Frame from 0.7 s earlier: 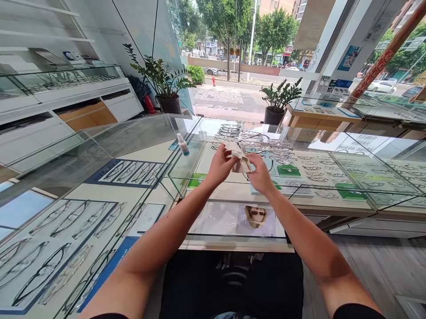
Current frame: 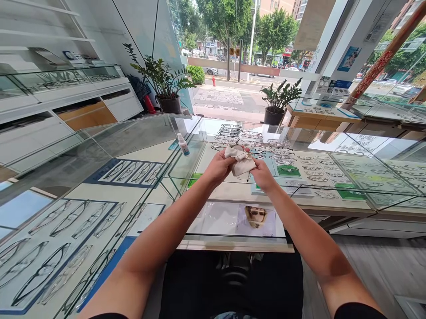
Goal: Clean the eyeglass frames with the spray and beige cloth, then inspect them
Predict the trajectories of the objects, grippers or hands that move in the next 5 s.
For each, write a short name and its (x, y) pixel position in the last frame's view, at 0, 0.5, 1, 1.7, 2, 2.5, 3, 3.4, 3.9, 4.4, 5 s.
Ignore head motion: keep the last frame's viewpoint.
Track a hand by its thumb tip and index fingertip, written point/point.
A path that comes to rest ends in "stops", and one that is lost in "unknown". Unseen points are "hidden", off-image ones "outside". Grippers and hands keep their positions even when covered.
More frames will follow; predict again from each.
beige cleaning cloth: (240, 160) (237, 160) (235, 155) (210, 151) (206, 154) (197, 159) stops
thin dark metal eyeglasses: (244, 167) (244, 163) (240, 158) (252, 153) (253, 152) (247, 156) (246, 162) (253, 116) (251, 88) (246, 98) (251, 93)
left hand: (243, 159)/(244, 151) (242, 162)/(239, 154) (233, 154)/(232, 153) (213, 148)/(210, 142) (214, 153)/(207, 140) (245, 163)/(239, 143) (248, 170)/(242, 153) (249, 127)/(232, 99) (246, 99)/(215, 60) (228, 114)/(213, 80) (231, 109)/(217, 75)
right hand: (239, 166)/(236, 163) (240, 163)/(237, 165) (238, 164)/(237, 166) (260, 146)/(257, 153) (262, 147)/(261, 154) (250, 158)/(251, 167) (251, 162)/(252, 172) (284, 107)/(273, 101) (279, 120)/(298, 77) (272, 116)/(281, 84) (276, 119)/(290, 79)

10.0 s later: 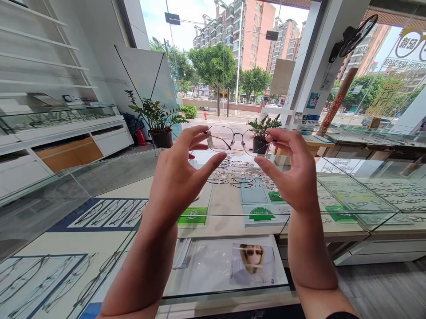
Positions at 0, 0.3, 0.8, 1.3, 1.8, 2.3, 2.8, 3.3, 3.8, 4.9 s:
thin dark metal eyeglasses: (238, 140) (237, 140) (236, 141) (236, 141) (236, 140) (234, 136) (234, 137) (236, 140) (236, 140) (237, 160)
left hand: (228, 155)/(212, 131) (228, 154)/(211, 130) (230, 155)/(210, 130) (230, 155)/(210, 129) (230, 152)/(207, 126) (226, 146)/(200, 124) (229, 147)/(202, 125) (232, 151)/(206, 125) (230, 150)/(206, 125) (239, 167)/(226, 132)
right hand: (258, 158)/(264, 131) (257, 159)/(263, 132) (257, 159)/(265, 132) (257, 159)/(265, 131) (257, 158)/(265, 132) (257, 154)/(266, 133) (277, 145)/(265, 139) (278, 144)/(271, 138) (272, 144)/(269, 137) (249, 160)/(246, 160)

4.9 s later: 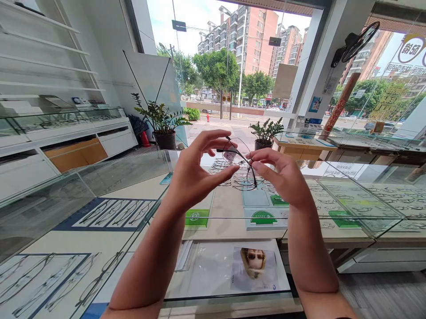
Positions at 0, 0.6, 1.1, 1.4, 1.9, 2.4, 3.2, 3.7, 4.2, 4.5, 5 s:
thin dark metal eyeglasses: (241, 162) (246, 171) (241, 150) (236, 149) (239, 151) (245, 164) hidden hidden hidden hidden hidden
thin light metal eyeglasses: hidden hidden hidden hidden hidden hidden hidden hidden (244, 160) (246, 171) (233, 185)
left hand: (243, 169)/(231, 135) (245, 179)/(237, 141) (246, 161)/(236, 168) (244, 156)/(236, 159) (238, 153)/(237, 155) (243, 163)/(242, 162) (243, 171)/(242, 170) (247, 168)/(243, 167) (246, 158)/(243, 160) (247, 173)/(243, 175) (235, 187)/(231, 190)
right hand: (253, 163)/(250, 162) (251, 172)/(250, 175) (246, 157)/(241, 160) (239, 159)/(230, 155) (291, 170)/(287, 172) (308, 190)/(307, 193) (308, 191)/(307, 195) (308, 190)/(307, 195) (307, 190)/(307, 195) (303, 187)/(303, 192) (241, 184)/(248, 198)

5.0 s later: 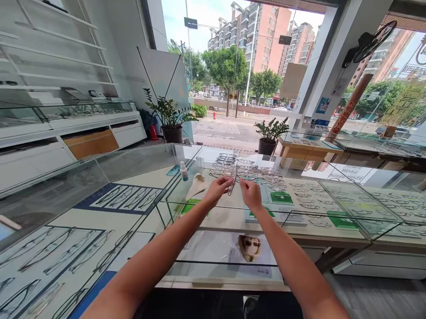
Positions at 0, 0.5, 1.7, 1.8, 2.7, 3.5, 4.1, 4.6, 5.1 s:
thin light metal eyeglasses: (234, 177) (235, 181) (234, 181) (235, 181) (241, 187) (233, 184) (234, 182) (237, 181) (241, 179)
left hand: (235, 179)/(231, 182) (238, 183)/(234, 186) (237, 181)/(232, 184) (238, 182)/(234, 186) (245, 188)/(240, 191) (229, 174)/(224, 178) (237, 182)/(232, 186) (235, 183)/(235, 183) (202, 168)/(200, 170)
right hand: (241, 177)/(246, 190) (237, 186)/(238, 189) (256, 177)/(256, 176) (257, 177)/(261, 173) (247, 187)/(247, 176) (245, 186)/(245, 190) (233, 190)/(233, 183) (234, 189)/(234, 183) (236, 189)/(236, 184)

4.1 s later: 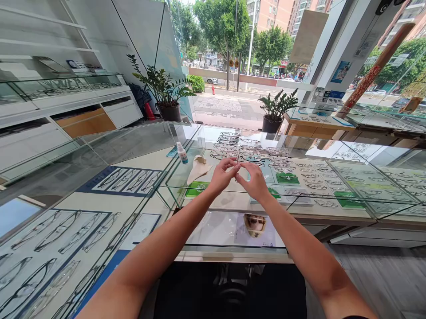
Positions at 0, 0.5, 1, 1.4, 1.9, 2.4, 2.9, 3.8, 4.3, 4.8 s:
thin light metal eyeglasses: (238, 165) (241, 164) (245, 162) (245, 161) (246, 161) (246, 162) (249, 165) (242, 174) (246, 170) (248, 167)
small spray bottle: (182, 152) (182, 152) (182, 152) (182, 152) (182, 152) (180, 152) (206, 159) (227, 168) (229, 168) (190, 148)
left hand: (242, 165)/(236, 169) (239, 166)/(239, 166) (201, 150)/(199, 152) (190, 147)/(189, 149) (178, 146)/(180, 150) (189, 154)/(181, 150) (209, 141)/(212, 155) (233, 156)/(227, 177) (234, 156)/(227, 178) (194, 140)/(199, 151)
right hand: (236, 174)/(237, 166) (238, 172)/(237, 166) (240, 172)/(240, 166) (241, 171)/(240, 166) (242, 171)/(240, 166) (241, 171)/(240, 166) (245, 167)/(243, 165) (240, 169)/(237, 178) (247, 162)/(242, 168) (251, 160)/(246, 165)

